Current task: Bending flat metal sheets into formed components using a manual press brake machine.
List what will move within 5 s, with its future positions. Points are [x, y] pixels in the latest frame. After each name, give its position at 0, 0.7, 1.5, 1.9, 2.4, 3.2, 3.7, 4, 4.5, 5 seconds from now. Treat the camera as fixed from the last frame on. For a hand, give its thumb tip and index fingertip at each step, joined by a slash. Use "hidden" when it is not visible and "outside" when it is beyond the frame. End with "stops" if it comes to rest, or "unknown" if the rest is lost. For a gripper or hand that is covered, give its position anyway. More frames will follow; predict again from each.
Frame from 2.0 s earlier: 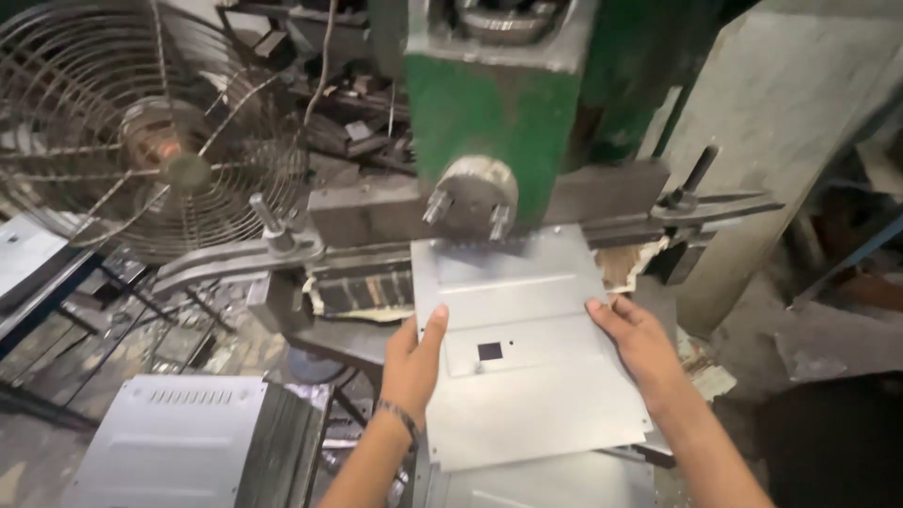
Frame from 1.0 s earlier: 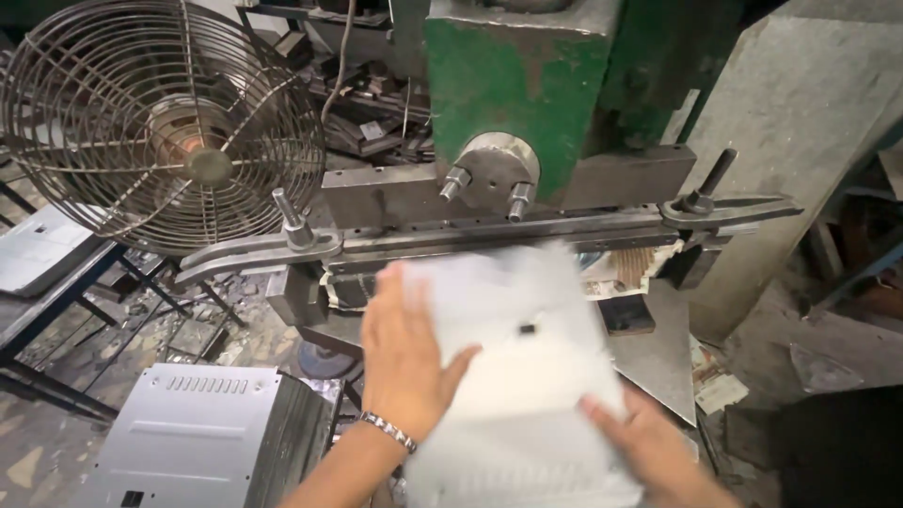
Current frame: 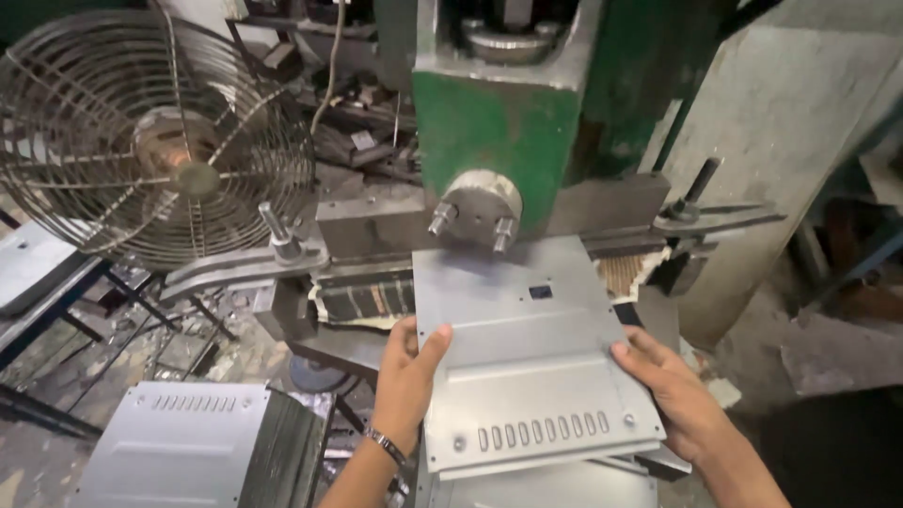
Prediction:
grey vented metal sheet: [529, 353] [531, 492] stops
grey vented metal sheet: [175, 449] [175, 449] [412, 387] [520, 358] [527, 353] [481, 463] [525, 361] [521, 350] [523, 353] [517, 344]
left hand: [447, 328]/[446, 322] [154, 348]/[145, 361] unknown
right hand: [611, 344]/[594, 342] [759, 378]/[741, 377] [550, 423]/[523, 432] [596, 338]/[584, 346] [602, 334]/[592, 340] [537, 449]/[536, 385] [593, 331]/[574, 345] [585, 320]/[567, 331] [587, 320]/[571, 332] [593, 340]/[585, 341]

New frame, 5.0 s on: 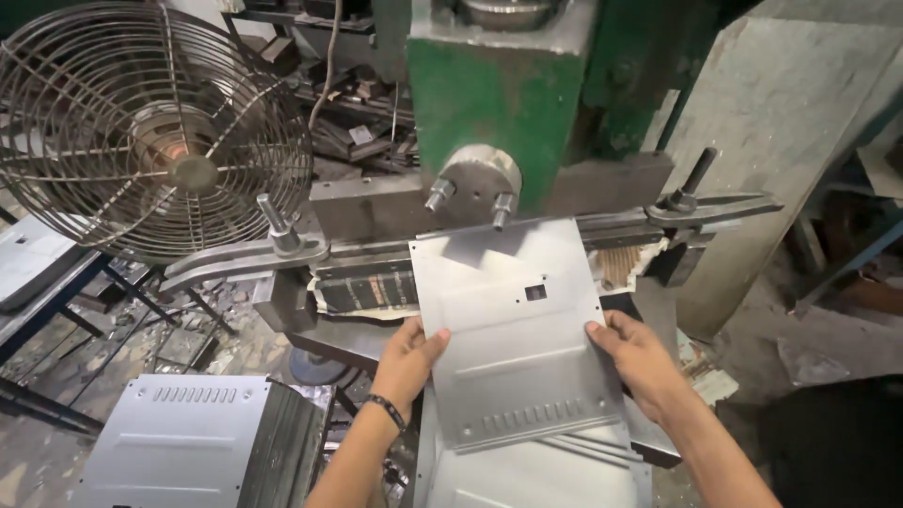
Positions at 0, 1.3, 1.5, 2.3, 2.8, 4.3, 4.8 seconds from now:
grey vented metal sheet: [516, 333] [534, 478] stops
grey vented metal sheet: [175, 444] [355, 398] [371, 394] [528, 340] [529, 344] stops
right hand: [593, 331]/[584, 331] [616, 408]/[598, 410] [556, 382]/[514, 402] [590, 310]/[577, 324] [586, 315]/[576, 324] [592, 297]/[576, 312] [590, 298]/[579, 315]

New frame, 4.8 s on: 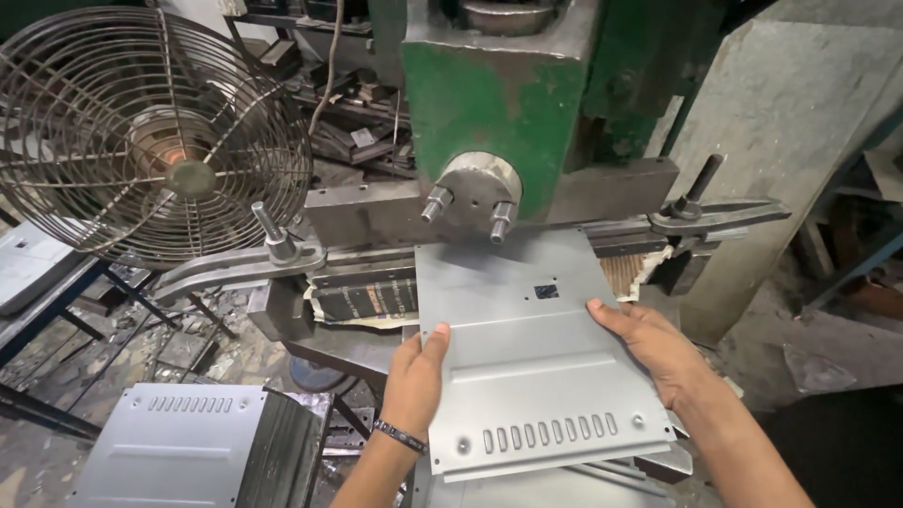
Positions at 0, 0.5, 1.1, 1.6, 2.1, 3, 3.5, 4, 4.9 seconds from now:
grey vented metal sheet: [536, 353] [531, 341] [542, 434] [546, 488] [534, 475] [521, 473] [524, 484] [506, 465] [516, 483]
grey vented metal sheet: [169, 449] [169, 449] [169, 449] [169, 449] [169, 449] [169, 449] [169, 449] [169, 449] [116, 492]
stack of bent metal sheets: [543, 490] [543, 490] [543, 490] [543, 490] [525, 461] [511, 457] [516, 457] [503, 444] [536, 503]
left hand: [441, 328]/[455, 332] [456, 338]/[460, 330] [420, 489]/[414, 486] [381, 465]/[379, 443] [457, 439]/[412, 425] [453, 443]/[406, 422] [429, 484]/[418, 458] [429, 413]/[429, 406] [335, 394]/[338, 390]
right hand: [594, 304]/[583, 322] [598, 320]/[592, 312] [677, 480]/[684, 464] unknown

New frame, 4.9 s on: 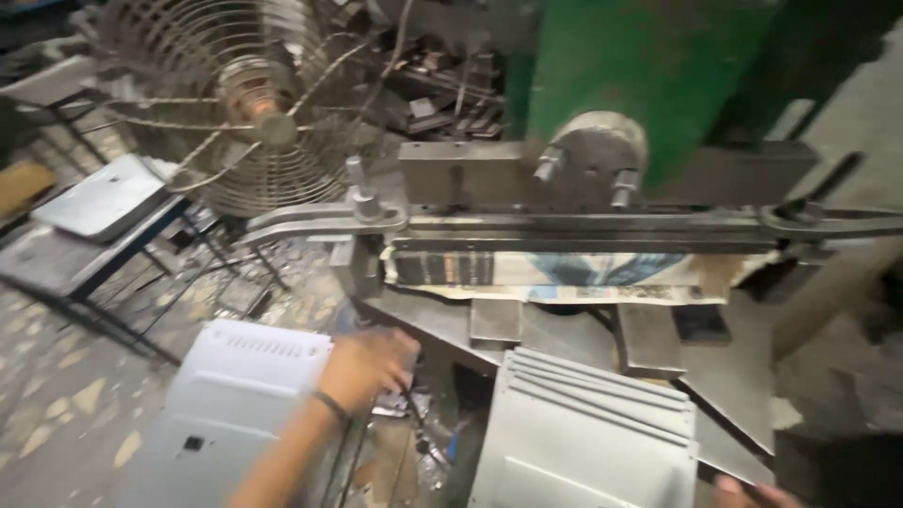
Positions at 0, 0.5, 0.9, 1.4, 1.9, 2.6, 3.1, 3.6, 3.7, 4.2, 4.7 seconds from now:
grey vented metal sheet: [233, 423] [340, 406] [455, 387] [661, 353] [658, 350] [668, 355] [651, 359] [563, 419] [554, 426] [639, 347] [648, 348]

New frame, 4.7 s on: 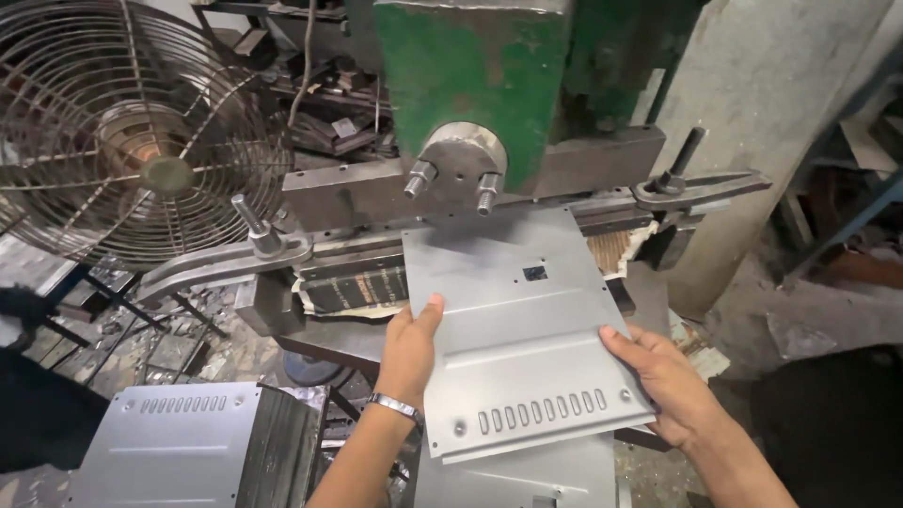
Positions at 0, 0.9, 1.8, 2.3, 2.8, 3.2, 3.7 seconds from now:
grey vented metal sheet: [522, 333] [518, 328] [524, 475] stops
grey vented metal sheet: [167, 449] [167, 449] [325, 412] [400, 394] [501, 334] [507, 333] [493, 360]
left hand: [437, 298]/[449, 291] [448, 305]/[445, 314] unknown
right hand: [608, 332]/[585, 336] [592, 307]/[579, 307] [666, 384]/[649, 388] [553, 381]/[523, 394] [580, 296]/[569, 307] [581, 294]/[571, 304] [582, 312]/[601, 286]

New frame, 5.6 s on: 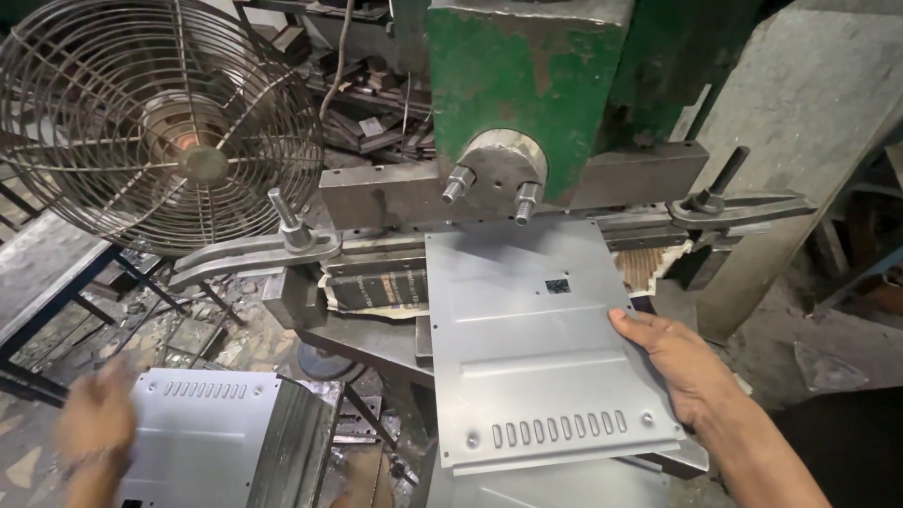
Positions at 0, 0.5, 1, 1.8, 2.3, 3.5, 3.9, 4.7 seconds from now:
grey vented metal sheet: [543, 346] [543, 348] [564, 476] [564, 476] [564, 476] [564, 476] [564, 476] hidden
grey vented metal sheet: [190, 442] [302, 409] [401, 379] [541, 341] [535, 361] [550, 343] [550, 347] [529, 436]
right hand: [616, 314]/[597, 326] [616, 312]/[596, 325] [634, 370]/[605, 360] [609, 314]/[600, 322] [610, 327]/[652, 288] [616, 299]/[601, 314] [620, 298]/[605, 312] [723, 440]/[727, 430]

